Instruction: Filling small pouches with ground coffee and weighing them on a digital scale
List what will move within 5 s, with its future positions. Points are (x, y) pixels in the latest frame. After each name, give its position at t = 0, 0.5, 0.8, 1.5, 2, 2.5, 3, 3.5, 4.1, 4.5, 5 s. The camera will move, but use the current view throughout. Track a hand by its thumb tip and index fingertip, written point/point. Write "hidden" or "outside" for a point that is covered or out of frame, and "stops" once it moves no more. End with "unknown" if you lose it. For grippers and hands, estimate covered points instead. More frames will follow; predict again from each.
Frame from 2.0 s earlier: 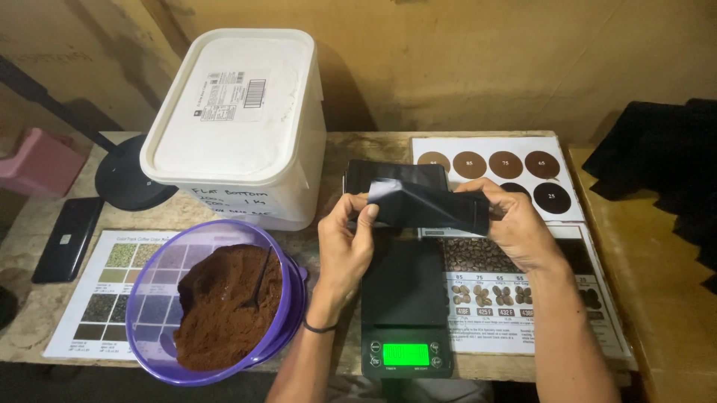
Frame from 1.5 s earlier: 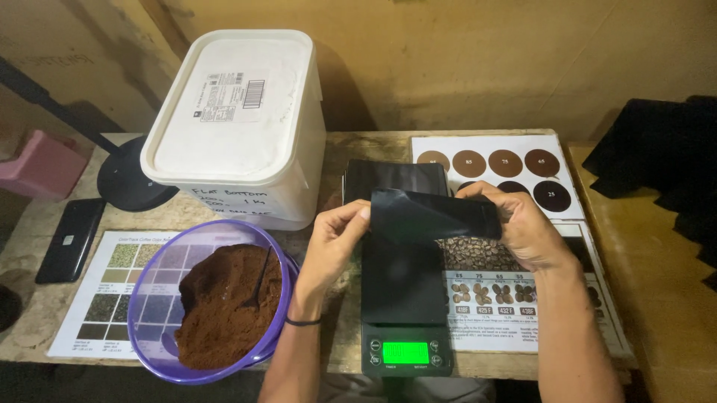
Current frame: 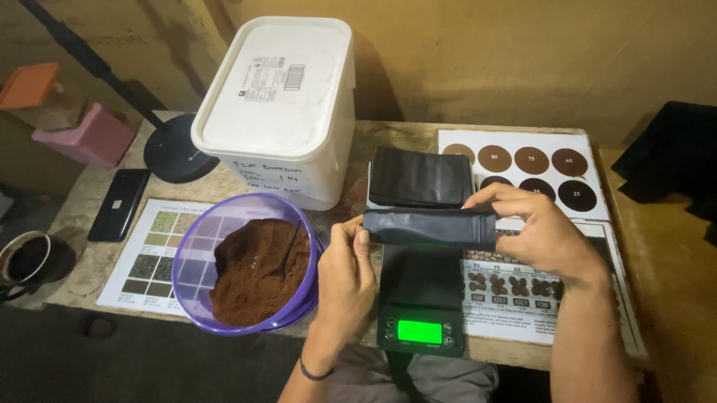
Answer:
small black pouch: (430, 228) (392, 261) (375, 293) (277, 357) (202, 364) (189, 359) (187, 353) (172, 326) (187, 310) (176, 329) (172, 332)
black spoon: (287, 252) (287, 252) (287, 252) (281, 263) (244, 280) (266, 280) (239, 267) (255, 226) (200, 280) (228, 226) (235, 261)
left hand: (361, 234)/(364, 239) (423, 274)/(381, 231) (394, 315)/(372, 262) (301, 382)/(280, 327) (230, 371)/(190, 328) (224, 365)/(173, 327) (218, 360)/(171, 322) (201, 329)/(152, 309) (220, 323)/(167, 290) (208, 335)/(157, 305) (204, 338)/(152, 309)
right hand: (478, 239)/(462, 227) (411, 280)/(404, 270) (377, 333)/(366, 281) (278, 252)/(277, 254) (222, 274)/(221, 273) (245, 265)/(251, 268) (225, 245)/(227, 252) (247, 198)/(250, 200) (207, 270)/(167, 279) (223, 195)/(223, 195) (219, 241)/(224, 251)

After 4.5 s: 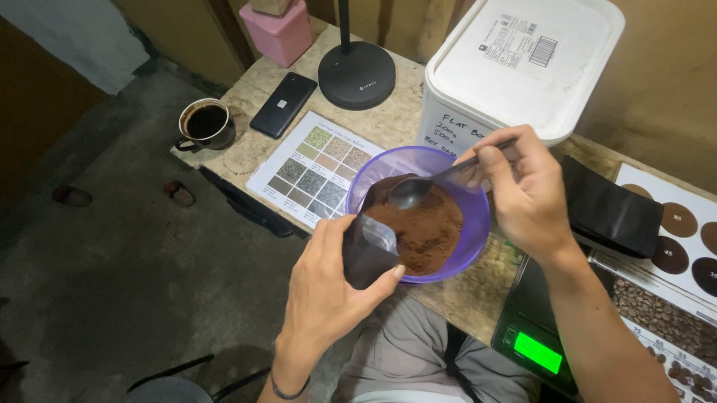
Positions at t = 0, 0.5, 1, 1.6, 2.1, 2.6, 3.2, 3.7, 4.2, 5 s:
small black pouch: (370, 251) (363, 252) (373, 242) (384, 241) (369, 253) (367, 252) (376, 244) (369, 251) (365, 250) (379, 241)
black spoon: (443, 178) (406, 208) (452, 182) (407, 223) (443, 174) (415, 211) (440, 187) (429, 198) (420, 226) (439, 185)
left hand: (399, 270)/(357, 222) (391, 271)/(349, 223) (398, 262)/(355, 216) (404, 264)/(369, 215) (398, 270)/(354, 226) (395, 269)/(351, 224) (403, 262)/(361, 216) (398, 265)/(357, 220) (395, 266)/(354, 224) (405, 257)/(364, 212)
right hand: (480, 149)/(476, 149) (414, 186)/(413, 197) (478, 149)/(473, 156) (416, 221)/(405, 220) (478, 144)/(474, 145) (423, 187)/(420, 195) (479, 150)/(471, 154) (475, 164)/(463, 165) (424, 196)/(423, 211) (468, 142)/(459, 154)

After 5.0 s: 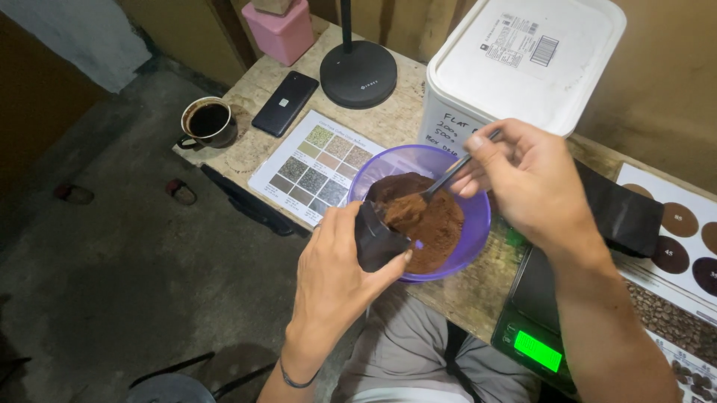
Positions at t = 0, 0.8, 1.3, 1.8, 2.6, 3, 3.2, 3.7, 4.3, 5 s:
small black pouch: (380, 237) (373, 242) (369, 250) (421, 254) (620, 275) (616, 283) (613, 283) (601, 281) (601, 281) (615, 281)
black spoon: (440, 182) (442, 173) (415, 208) (439, 197) stops
left hand: (406, 253)/(365, 209) (405, 258)/(360, 214) (404, 267)/(360, 221) (464, 268)/(415, 227) (594, 264)/(612, 242) (585, 271)/(599, 270) (575, 270)/(587, 270) (527, 249)/(530, 238) (532, 247)/(538, 239) (616, 284)/(617, 241)
right hand: (469, 140)/(460, 152) (477, 148)/(471, 149) (429, 195)/(428, 198) (481, 272)/(438, 227) (630, 285)/(637, 280) (638, 294)/(647, 288) (634, 295)/(640, 286) (653, 304)/(642, 313) (661, 307)/(654, 301) (692, 314)/(686, 281)

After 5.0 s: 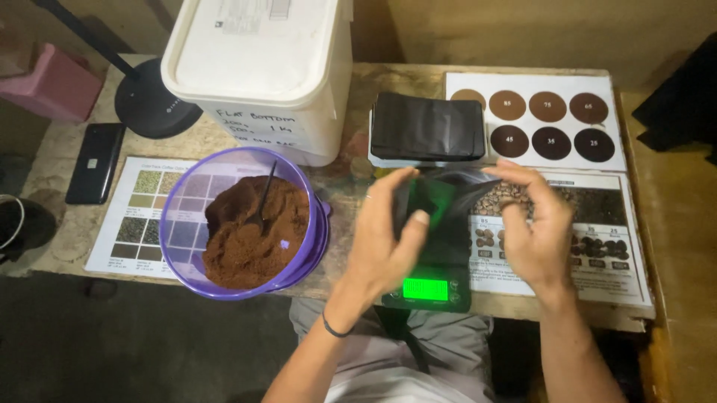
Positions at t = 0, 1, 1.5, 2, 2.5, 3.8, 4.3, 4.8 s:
small black pouch: (440, 204) (240, 329) (205, 324) (207, 300) (205, 298) (347, 235) (431, 209) (444, 206)
black spoon: (264, 198) (257, 212) (269, 209) (224, 224) (199, 257) (285, 223) stops
left hand: (419, 215)/(409, 171) (274, 332)/(233, 315) (237, 325)/(187, 336) (232, 303)/(175, 328) (229, 303)/(180, 321) (381, 243)/(340, 222) (394, 209)/(400, 206) (399, 211)/(405, 208)
right hand: (509, 203)/(492, 175) (257, 199)/(257, 203) (265, 201)/(265, 195) (218, 200)/(208, 202) (204, 230)/(189, 233) (371, 271)/(373, 271) (457, 212)/(454, 208) (471, 212)/(466, 199)

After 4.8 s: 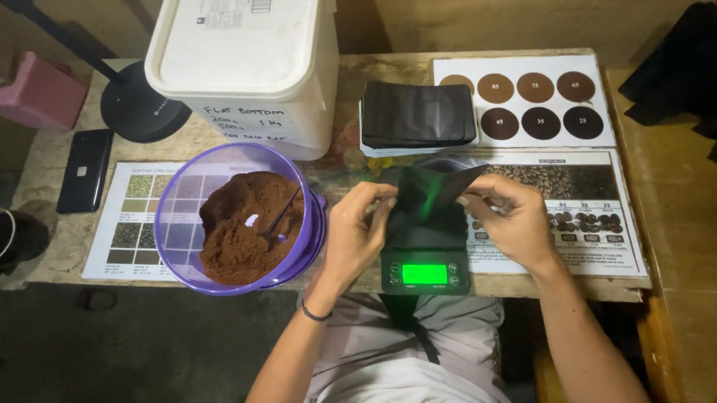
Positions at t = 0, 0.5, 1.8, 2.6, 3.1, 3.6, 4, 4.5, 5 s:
small black pouch: (435, 193) (435, 192) (440, 191) (458, 199) (480, 210) (596, 157) (692, 106) outside hidden
left hand: (390, 200)/(396, 196) (368, 197)/(367, 199) (443, 199)/(424, 156) (466, 186)/(463, 188) (464, 195)/(459, 195) (577, 151)/(573, 148) (681, 107)/(660, 110) (694, 97)/(680, 104) (643, 131)/(646, 101)
right hand: (461, 196)/(456, 184) (487, 174)/(480, 206) (456, 197)/(461, 180) (476, 183)/(474, 189) (507, 194)/(514, 205) (661, 138)/(643, 144) (663, 130)/(714, 129) outside (687, 137)/(699, 139)

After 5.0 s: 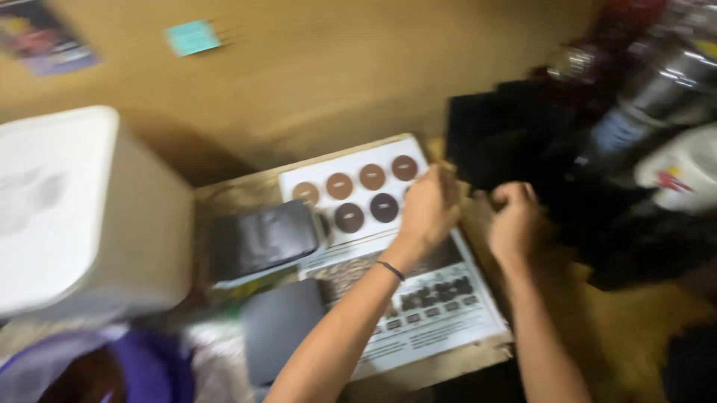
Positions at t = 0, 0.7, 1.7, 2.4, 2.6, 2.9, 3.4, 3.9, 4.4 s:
white lidded plastic tub: (78, 213) (78, 213) (72, 213) (39, 225) stops
left hand: (455, 205)/(447, 181) outside/(36, 384) (3, 374)/outside outside (199, 330)/(172, 303) (226, 270)/(197, 260) (225, 273)/(199, 252) (223, 274)/(203, 262) (225, 273)/(204, 260)
right hand: (492, 198)/(499, 199) (154, 353)/(133, 328) (92, 294)/(42, 273) (256, 275)/(254, 250) (270, 273)/(261, 256) (272, 273)/(263, 254) (267, 258)/(266, 252) (266, 259)/(273, 233) (256, 263)/(256, 204)

